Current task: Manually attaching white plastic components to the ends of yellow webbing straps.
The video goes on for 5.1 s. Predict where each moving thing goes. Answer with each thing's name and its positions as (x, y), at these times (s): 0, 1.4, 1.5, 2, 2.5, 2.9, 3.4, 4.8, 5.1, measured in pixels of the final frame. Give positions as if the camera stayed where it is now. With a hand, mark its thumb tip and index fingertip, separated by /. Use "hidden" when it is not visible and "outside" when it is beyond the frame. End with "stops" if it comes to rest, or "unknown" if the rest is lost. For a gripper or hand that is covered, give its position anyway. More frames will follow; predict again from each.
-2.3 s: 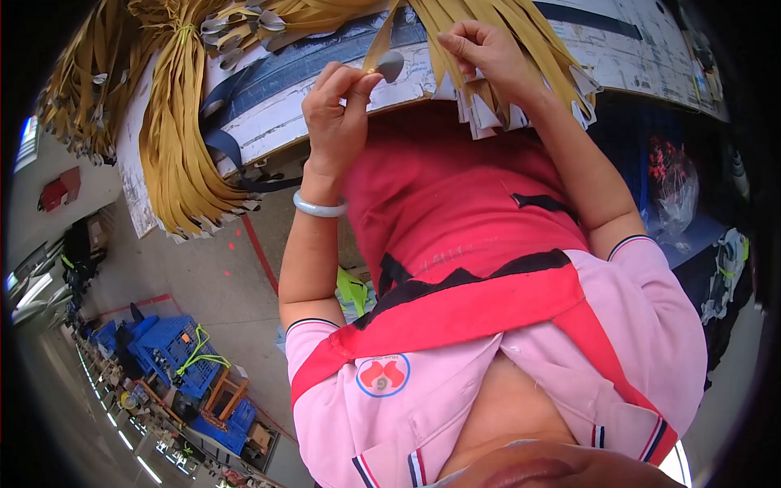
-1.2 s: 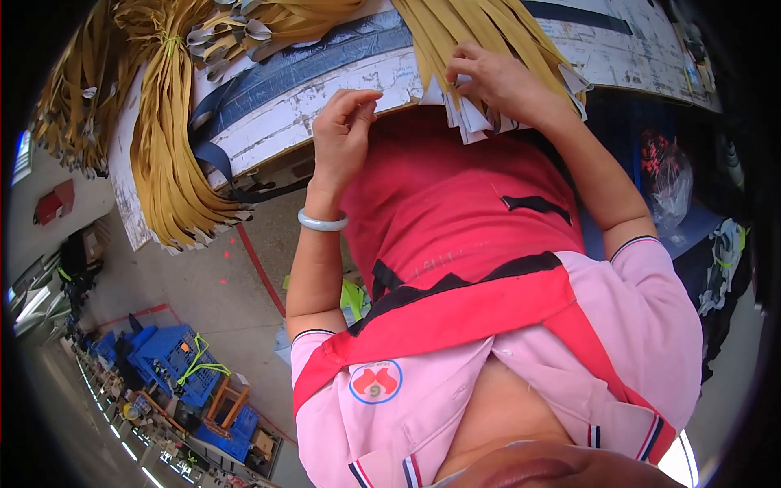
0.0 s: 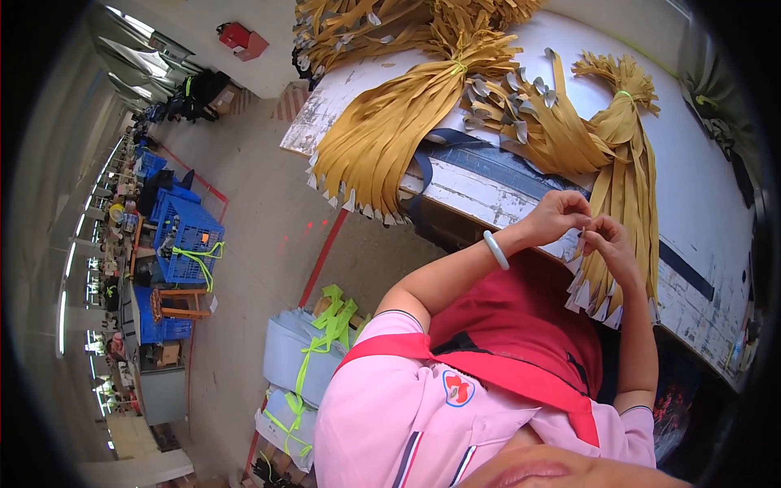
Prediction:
yellow webbing strap with white tip: (600, 193) (584, 187) (591, 189) (603, 191) (608, 189) (597, 197) (593, 189) hidden hidden
left hand: (589, 227)/(588, 222) (578, 217)/(581, 204) (566, 215)/(568, 203) (576, 220)/(579, 205) (573, 212)/(573, 206) (570, 223)/(572, 220) (560, 195)/(554, 194) (574, 292)/(578, 291) (575, 279)/(579, 274)
right hand: (591, 232)/(592, 235) (595, 213)/(591, 213) (582, 214)/(578, 212) (583, 227)/(584, 225) (581, 215)/(590, 219) (593, 219)/(589, 221) (600, 220)/(597, 233) (600, 282)/(600, 281) (594, 280)/(592, 272)

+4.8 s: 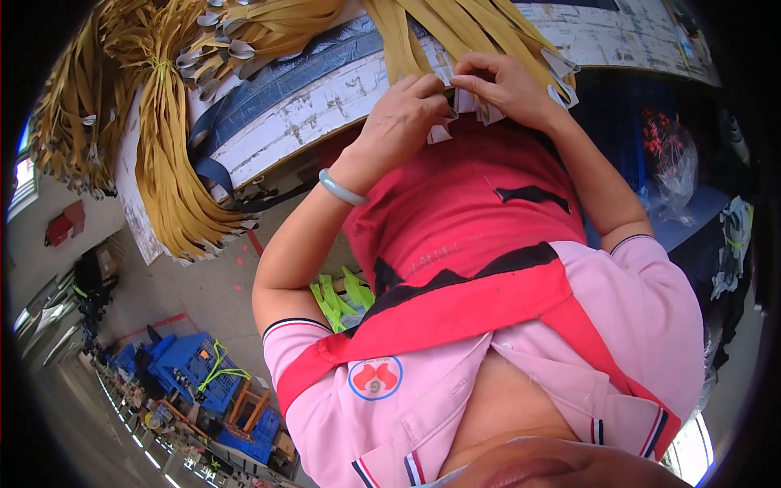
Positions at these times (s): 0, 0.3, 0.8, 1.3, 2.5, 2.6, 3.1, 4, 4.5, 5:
yellow webbing strap with white tip: (416, 55) (413, 54) (394, 38) (380, 33) hidden hidden hidden hidden hidden hidden
yellow webbing strap with white tip: hidden hidden hidden hidden (422, 69) (422, 69) (405, 61) (390, 50) (377, 47) (382, 47)
left hand: (439, 118)/(444, 113) (420, 111)/(418, 103) (403, 101)/(399, 88) (380, 75)/(373, 75) (235, 112)/(234, 108) (344, 113)/(345, 104) (426, 133)/(433, 131) (394, 116)/(392, 103) (378, 89)/(375, 89) (376, 99)/(370, 94)
right hand: (457, 83)/(457, 81) (439, 93)/(429, 88) (416, 97)/(414, 91) (388, 74)/(404, 68) (439, 90)/(454, 101) (443, 108)/(457, 117) (450, 93)/(450, 96) (412, 111)/(406, 107) (390, 90)/(398, 81) (391, 73)/(391, 86)

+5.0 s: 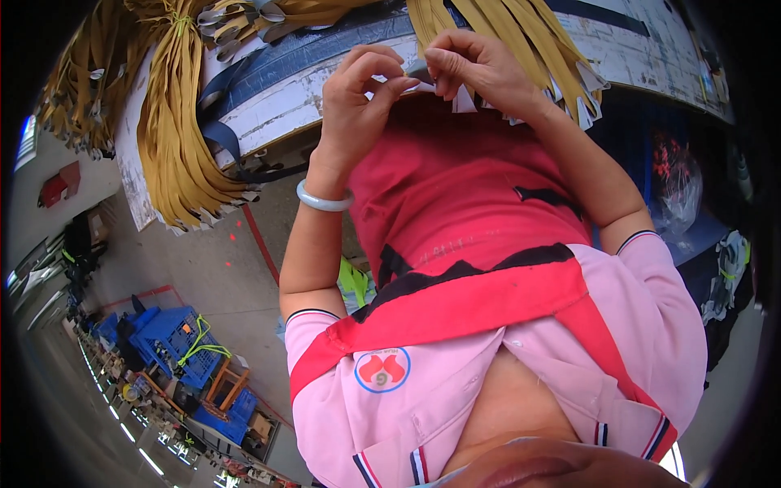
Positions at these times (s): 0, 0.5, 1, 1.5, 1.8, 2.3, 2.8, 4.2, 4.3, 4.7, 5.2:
yellow webbing strap with white tip: (421, 29) (412, 48) hidden hidden hidden hidden hidden hidden hidden hidden hidden
yellow webbing strap with white tip: hidden hidden (451, 55) (444, 36) (434, 32) (436, 30) (433, 21) (403, 18) (408, 17) (420, 35) (392, 24)
left hand: (408, 80)/(403, 73) (419, 91)/(410, 93) (239, 53)/(226, 48) (457, 106)/(477, 87) (461, 105)/(452, 72) (444, 99)/(437, 77) (422, 78)/(422, 73) (406, 72)/(405, 57) (407, 74)/(404, 62) (421, 89)/(413, 83) (402, 71)/(389, 72)
right hand: (431, 56)/(426, 69) (429, 61)/(438, 71) (466, 42)/(475, 59) (477, 55)/(481, 68) (471, 63)/(469, 71) (450, 79)/(445, 76) (435, 79)/(431, 74) (426, 61)/(422, 61) (428, 56)/(424, 61) (432, 61)/(441, 70) (446, 68)/(455, 76)

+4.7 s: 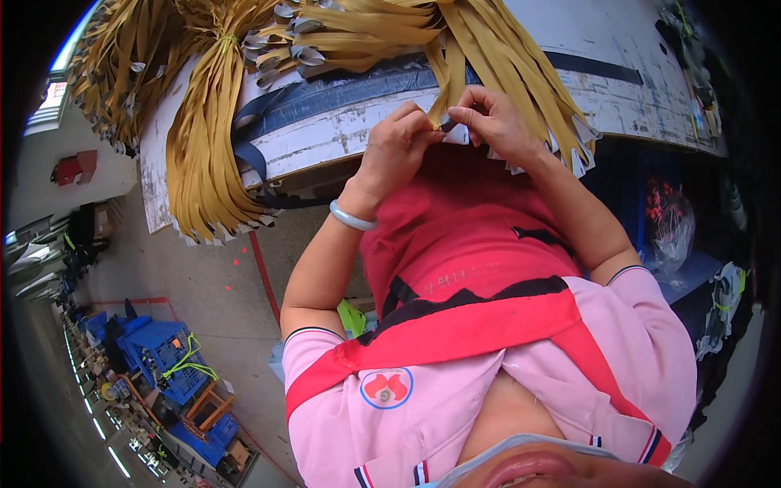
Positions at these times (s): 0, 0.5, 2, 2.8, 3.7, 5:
yellow webbing strap with white tip: (441, 89) (418, 76) hidden hidden hidden hidden
left hand: (437, 137)/(431, 132) (423, 120)/(412, 120) (304, 99)/(303, 95) (305, 100)/(308, 96) unknown
right hand: (449, 113)/(456, 122) (460, 120)/(467, 128) (462, 195)/(464, 190) (455, 188)/(460, 188) (449, 172)/(451, 175) (459, 146)/(460, 143)

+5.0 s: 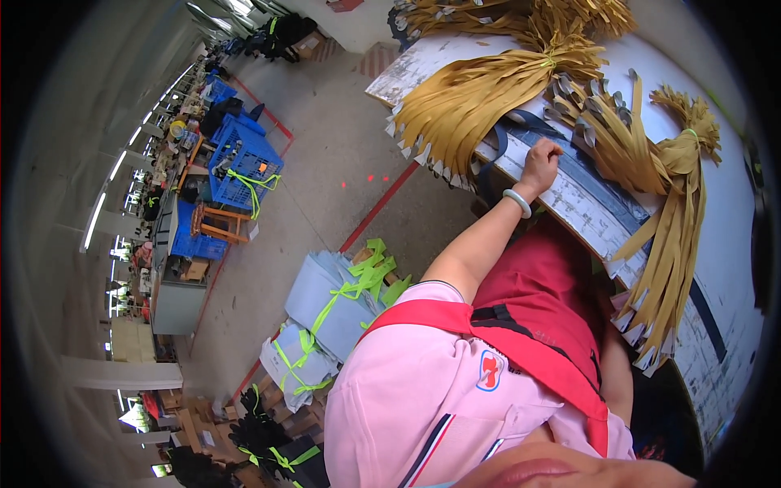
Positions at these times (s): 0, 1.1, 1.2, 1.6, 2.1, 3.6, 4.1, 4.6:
left hand: (554, 155)/(558, 154) (550, 152)/(554, 152) (550, 151)/(554, 151) (557, 154)/(561, 154) (553, 149)/(557, 151) (539, 172)/(546, 170) (577, 215)/(584, 217) (599, 245)/(602, 249)
right hand: (590, 284)/(592, 284) (590, 280)/(593, 281) (590, 279)/(594, 280) (593, 285)/(596, 286) (594, 278)/(597, 280) (565, 291)/(567, 289) (600, 275)/(604, 268) (611, 274)/(615, 266)

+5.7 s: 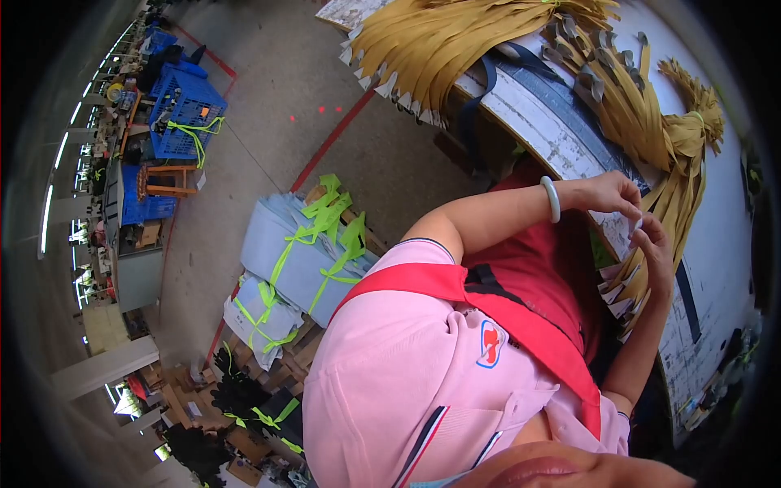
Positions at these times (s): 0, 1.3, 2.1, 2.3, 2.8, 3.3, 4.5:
yellow webbing strap with white tip: hidden hidden hidden (647, 241) (658, 208) (664, 195) (643, 192)
left hand: (635, 219)/(635, 216) (621, 212)/(622, 209) (572, 65)/(572, 59) (578, 103)/(583, 101) (622, 243)/(632, 241) (631, 233)/(637, 227) (617, 212)/(619, 209)
right hand: (637, 226)/(637, 225) (642, 212)/(630, 220) (672, 249)/(662, 254) (629, 279)/(633, 276) (631, 255)/(637, 256) (637, 242)/(639, 235) (643, 216)/(638, 227)

